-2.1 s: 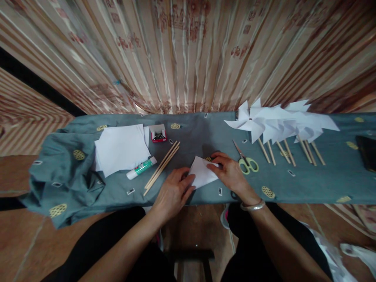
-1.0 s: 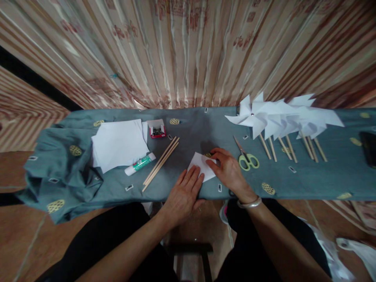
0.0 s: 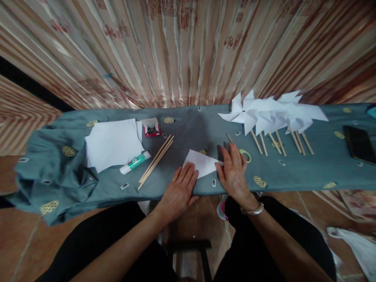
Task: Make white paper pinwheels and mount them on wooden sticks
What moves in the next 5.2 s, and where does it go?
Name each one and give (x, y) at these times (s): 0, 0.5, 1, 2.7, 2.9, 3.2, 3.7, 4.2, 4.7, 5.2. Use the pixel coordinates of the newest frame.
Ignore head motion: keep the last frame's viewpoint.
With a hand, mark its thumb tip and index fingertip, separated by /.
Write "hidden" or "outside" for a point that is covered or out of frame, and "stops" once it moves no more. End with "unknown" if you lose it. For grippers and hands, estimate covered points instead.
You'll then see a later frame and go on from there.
square white paper sheet: (200, 164) (198, 164) (197, 166) (197, 168) (198, 169) (204, 159) (203, 151) (210, 155) (208, 152) (198, 149)
left hand: (198, 196)/(198, 173) (183, 200)/(190, 181) (173, 208)/(179, 189) (194, 175)/(194, 176) (197, 177)/(194, 182) (195, 164)/(192, 168) (197, 160)/(192, 155) (210, 162)/(201, 155) (201, 153)/(200, 148) (189, 152)/(189, 148)
right hand: (217, 163)/(220, 148) (221, 163)/(223, 148) (228, 164)/(224, 148) (222, 167)/(219, 166) (225, 166)/(222, 164) (222, 158)/(224, 144) (224, 158)/(225, 143) (235, 158)/(231, 140) (240, 151)/(246, 129) (247, 156)/(239, 146)

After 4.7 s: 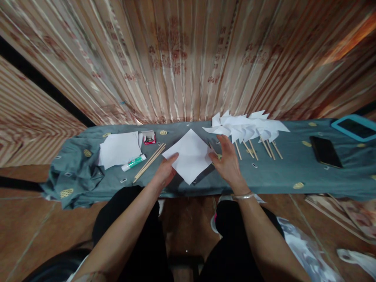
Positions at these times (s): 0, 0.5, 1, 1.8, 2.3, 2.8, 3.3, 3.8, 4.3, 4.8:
square white paper sheet: (190, 155) (183, 153) (178, 150) (163, 124) (161, 126) (179, 136) (182, 138) stops
green-handled scissors: (216, 154) (216, 154) (215, 157) (189, 157) (187, 168) (183, 177) stops
left hand: (180, 153)/(182, 151) (173, 153)/(174, 151) (165, 151)/(165, 147) (147, 128)/(147, 122) (143, 129)/(145, 124) (160, 136)/(164, 130) (165, 138)/(168, 131) stops
right hand: (211, 153)/(214, 137) (219, 158)/(214, 151) (217, 162)/(219, 159) (192, 164)/(192, 158) (191, 170)/(183, 170) (184, 187)/(177, 178) (185, 188)/(179, 179) (184, 189)/(178, 179) stops

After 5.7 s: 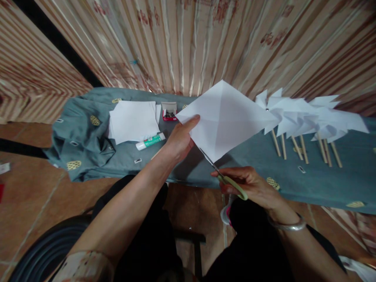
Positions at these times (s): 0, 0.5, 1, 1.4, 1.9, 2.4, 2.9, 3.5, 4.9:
square white paper sheet: (220, 120) (224, 125) (223, 126) (223, 126) (221, 125) (226, 130) (227, 130) (227, 130) (214, 124)
green-handled scissors: (220, 172) (219, 173) (218, 172) (218, 173) (221, 172) (222, 174) (222, 174) (222, 175) (216, 202)
left hand: (202, 115)/(206, 114) (206, 121)/(210, 120) (207, 120)/(209, 118) (206, 120)/(209, 119) (197, 111)/(205, 113) (203, 117)/(209, 119) (203, 118)/(208, 118) (201, 120)/(208, 123) (191, 115)/(196, 121)
right hand: (220, 192)/(211, 176) (220, 191)/(210, 176) (219, 191)/(210, 176) (219, 192)/(210, 177) (221, 191)/(212, 178) (224, 190)/(212, 178) (222, 193)/(212, 179) (222, 193)/(213, 180) (213, 215)/(226, 217)

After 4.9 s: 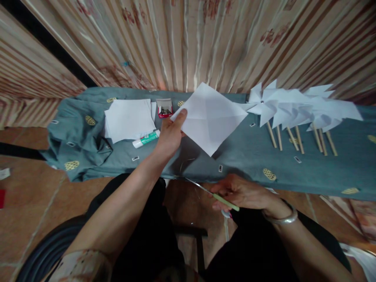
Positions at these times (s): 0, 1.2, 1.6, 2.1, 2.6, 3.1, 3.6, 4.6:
square white paper sheet: (208, 118) (210, 99) (212, 103) (204, 98) (203, 97) (205, 98) (203, 98) (202, 97)
green-handled scissors: (213, 194) (228, 150) (226, 149) (223, 153) (218, 153) stops
left hand: (185, 110)/(189, 116) (178, 97)/(188, 97) (194, 107)/(192, 104) (193, 105)/(188, 103) (194, 104)/(187, 104) (196, 106)/(190, 106) (194, 106)/(188, 106) (193, 106)/(186, 105)
right hand: (210, 207)/(223, 209) (226, 157)/(213, 153) (226, 156)/(212, 153) (221, 161)/(210, 155) (215, 163)/(204, 158) (217, 161)/(206, 156) (214, 164)/(205, 157) (213, 164)/(206, 158)

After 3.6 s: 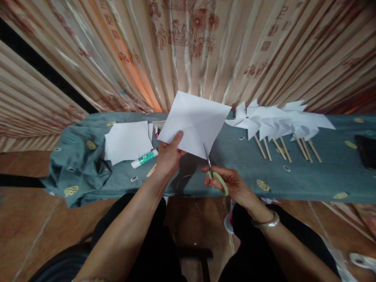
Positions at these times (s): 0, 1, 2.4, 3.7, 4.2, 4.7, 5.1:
square white paper sheet: (194, 124) (193, 123) (198, 130) (202, 134) (202, 135) stops
left hand: (186, 131)/(181, 129) (185, 131)/(180, 129) (199, 146)/(191, 142) (201, 149)/(194, 139) stops
right hand: (208, 182)/(201, 174) (207, 182)/(201, 175) (207, 181)/(202, 173) (206, 183)/(213, 182) (207, 181)/(215, 182) (206, 181)/(217, 183) (206, 182)/(212, 182)

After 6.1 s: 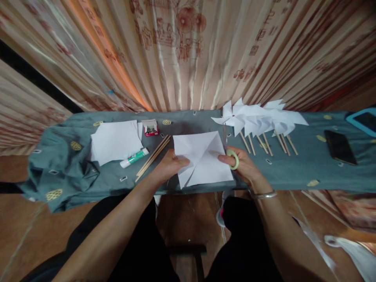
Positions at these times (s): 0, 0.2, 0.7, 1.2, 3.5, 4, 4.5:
square white paper sheet: (201, 159) (206, 143) (193, 135) (175, 124) hidden hidden hidden
green-handled scissors: (228, 150) (233, 144) (221, 138) (207, 164) (200, 170) stops
left hand: (192, 163)/(191, 157) (187, 144)/(193, 144) (187, 139)/(185, 137) (165, 129)/(166, 129) unknown
right hand: (217, 159)/(216, 154) (217, 148)/(220, 147) (204, 144)/(209, 142) (205, 169)/(197, 166) (194, 182)/(192, 178) stops

